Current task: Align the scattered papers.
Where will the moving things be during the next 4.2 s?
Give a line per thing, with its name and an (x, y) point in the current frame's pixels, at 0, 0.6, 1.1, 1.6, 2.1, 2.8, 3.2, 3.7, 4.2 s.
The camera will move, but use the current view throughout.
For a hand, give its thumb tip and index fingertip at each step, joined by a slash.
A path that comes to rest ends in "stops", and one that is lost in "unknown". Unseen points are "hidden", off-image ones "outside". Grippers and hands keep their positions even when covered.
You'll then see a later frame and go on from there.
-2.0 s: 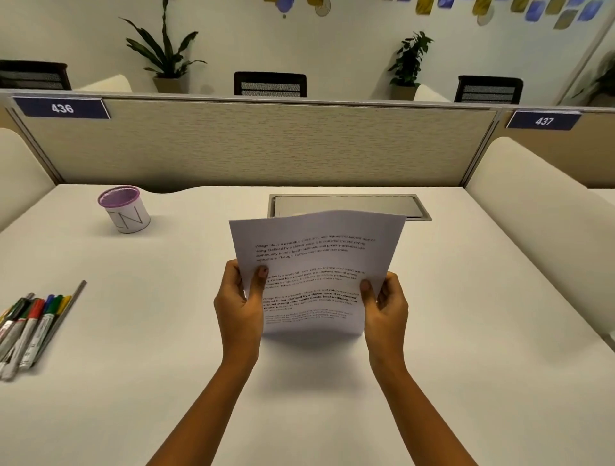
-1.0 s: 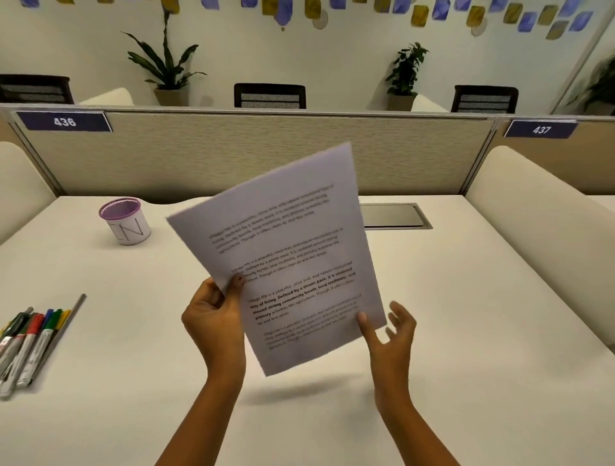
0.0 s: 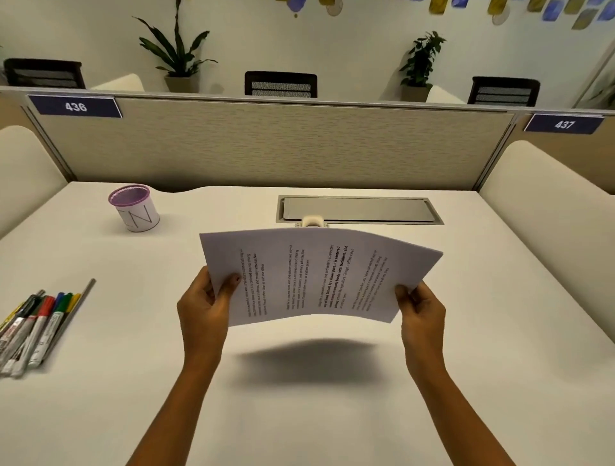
stack of printed paper: (317, 274) (315, 288) (312, 284) (297, 240) (314, 251) (315, 268) (315, 271) (304, 258) (298, 282)
left hand: (233, 275)/(232, 267) (233, 300)/(228, 294) (232, 300)/(234, 300) (248, 302)/(243, 294) (227, 292)/(233, 278) (261, 281)/(265, 278) (263, 292)/(267, 289) (209, 247)/(179, 217) (218, 265)/(216, 255)
right hand: (400, 286)/(393, 277) (390, 306)/(385, 299) (388, 307)/(396, 295) (343, 289)/(343, 276) (362, 276)/(360, 265) (360, 294)/(357, 286) (361, 301)/(357, 294) (379, 262)/(371, 257) (388, 255)/(387, 247)

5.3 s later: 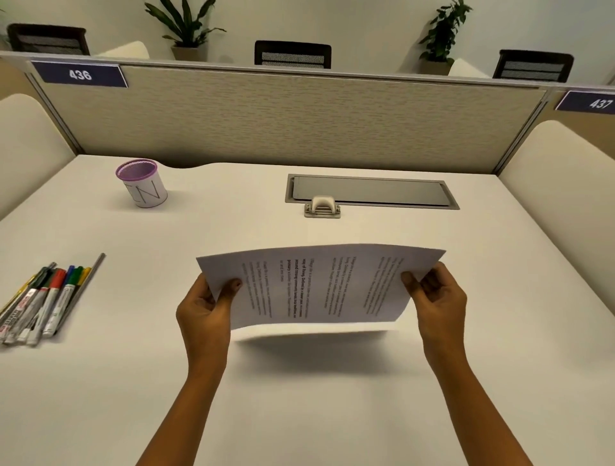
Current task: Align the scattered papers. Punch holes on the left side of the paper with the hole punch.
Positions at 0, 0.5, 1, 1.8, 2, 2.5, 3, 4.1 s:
stack of printed paper: (319, 285) (320, 283) (319, 282) (312, 238) (319, 242) (365, 261) (382, 280) (371, 286)
grey metal hole punch: (323, 208) (323, 208) (323, 208) (323, 208) (323, 208) (323, 208) (325, 203) (291, 251)
left hand: (234, 280)/(233, 274) (243, 290)/(238, 279) (242, 292)/(242, 287) (278, 290)/(279, 291) (286, 292)/(283, 289) (254, 256)/(265, 255) (318, 198)/(311, 194) (283, 259)/(280, 260)
right hand: (404, 275)/(411, 263) (393, 288)/(399, 273) (392, 289)/(394, 279) (352, 271)/(360, 263) (359, 271)/(367, 260) (407, 282)/(408, 267) (424, 287)/(424, 276) (409, 302)/(408, 293)

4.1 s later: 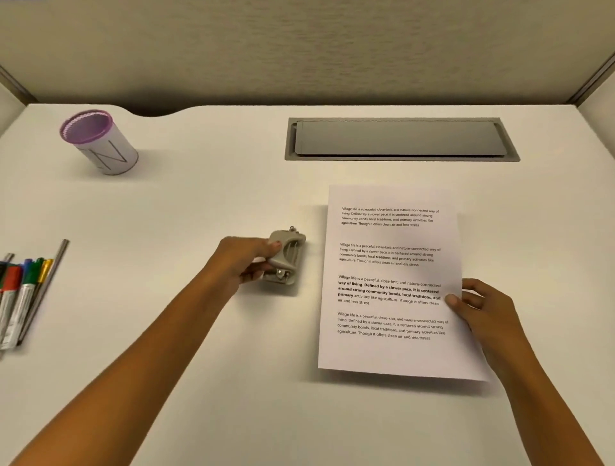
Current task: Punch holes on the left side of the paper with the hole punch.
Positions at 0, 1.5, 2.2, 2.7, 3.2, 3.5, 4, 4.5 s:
stack of printed paper: (396, 276) (336, 302) stops
grey metal hole punch: (284, 256) (258, 300) (258, 301) (259, 301) (263, 311) (266, 315) (266, 315) (265, 307)
left hand: (281, 250)/(276, 249) (256, 281)/(254, 287) (256, 281)/(252, 288) (255, 271)/(239, 276) (266, 233)/(237, 216) (272, 237)/(245, 217) (278, 240)/(245, 222) (289, 250)/(243, 223)
right hand: (445, 299)/(445, 289) (391, 316)/(389, 304) (390, 311)/(388, 300) (388, 310)/(388, 298) stops

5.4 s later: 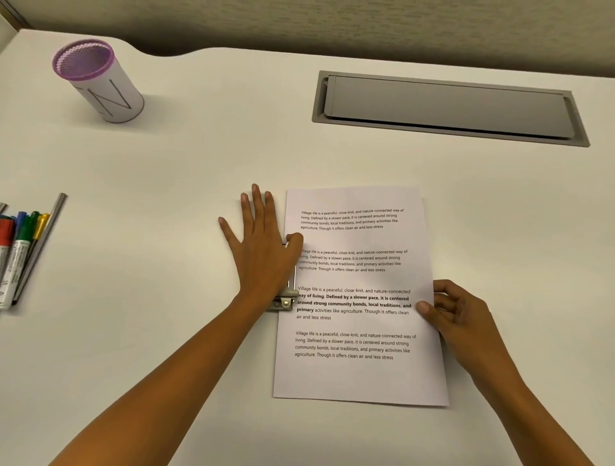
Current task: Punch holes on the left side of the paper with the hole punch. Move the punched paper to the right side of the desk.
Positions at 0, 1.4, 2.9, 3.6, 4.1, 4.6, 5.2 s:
stack of printed paper: (357, 288) (360, 289) (439, 263) (495, 269) (491, 263) (496, 278) (502, 262)
left hand: (288, 234)/(262, 191) (278, 226)/(258, 195) (342, 270)/(354, 272) (375, 296)/(390, 292) (370, 292)/(382, 290) (420, 211)/(359, 71) (355, 229)/(372, 225)
right hand: (417, 304)/(414, 292) (416, 304)/(416, 292) (525, 311)/(529, 299) (554, 327)/(566, 336) (551, 330)/(561, 341) outside outside

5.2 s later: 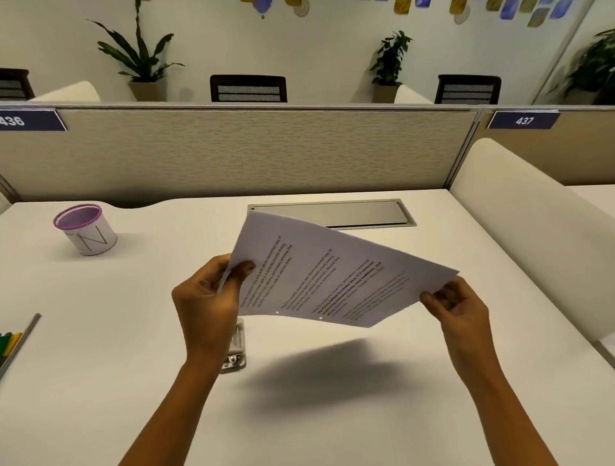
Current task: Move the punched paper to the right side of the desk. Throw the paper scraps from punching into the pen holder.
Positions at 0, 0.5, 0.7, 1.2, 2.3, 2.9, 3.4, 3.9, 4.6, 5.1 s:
stack of printed paper: (332, 276) (345, 308) (345, 306) (347, 311) (456, 269) (444, 275) (443, 270) stops
left hand: (247, 263)/(248, 254) (263, 311)/(266, 311) (268, 322)/(268, 318) (267, 324)/(270, 321) (342, 314)/(323, 287) (338, 314)/(322, 287) (337, 313)/(322, 287) (336, 313)/(323, 288) (305, 308)/(302, 292) (216, 326)/(211, 322)
right hand: (421, 296)/(427, 276) (422, 307)/(423, 298) (418, 317)/(418, 315) (420, 328)/(418, 325) (461, 323)/(463, 323) (455, 315)/(454, 318) (442, 300)/(456, 286) (434, 292)/(451, 278) (366, 324)/(376, 300) (318, 349)/(334, 317)

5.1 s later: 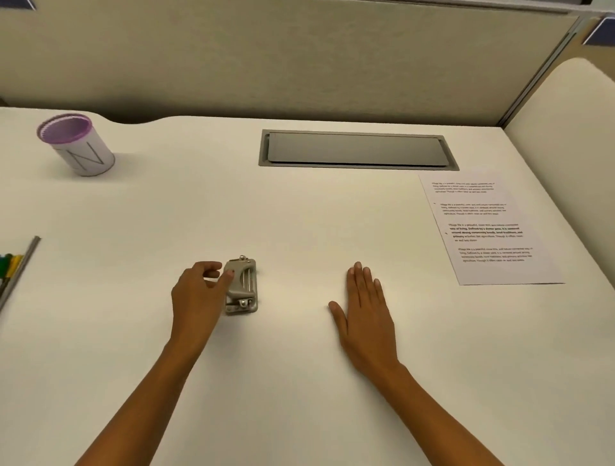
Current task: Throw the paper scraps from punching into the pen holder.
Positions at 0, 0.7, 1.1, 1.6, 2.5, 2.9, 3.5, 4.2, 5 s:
grey metal hole punch: (240, 284) (225, 282) (188, 294) (183, 296) stops
tiny round paper scrap: hidden hidden (245, 304) (245, 304) (245, 304) (245, 304) (245, 304) (246, 304) (228, 267)
left hand: (226, 269)/(221, 264) (204, 277)/(209, 277) (170, 289)/(174, 290) (142, 288)/(142, 281) (141, 311)/(123, 286) stops
right hand: (335, 301)/(355, 269) (335, 301)/(354, 269) (335, 301)/(354, 269) (342, 298)/(352, 268) (255, 263)/(249, 264) (261, 253)/(255, 256) (248, 294)/(247, 293) (254, 298)/(254, 301) (232, 261)/(229, 257)

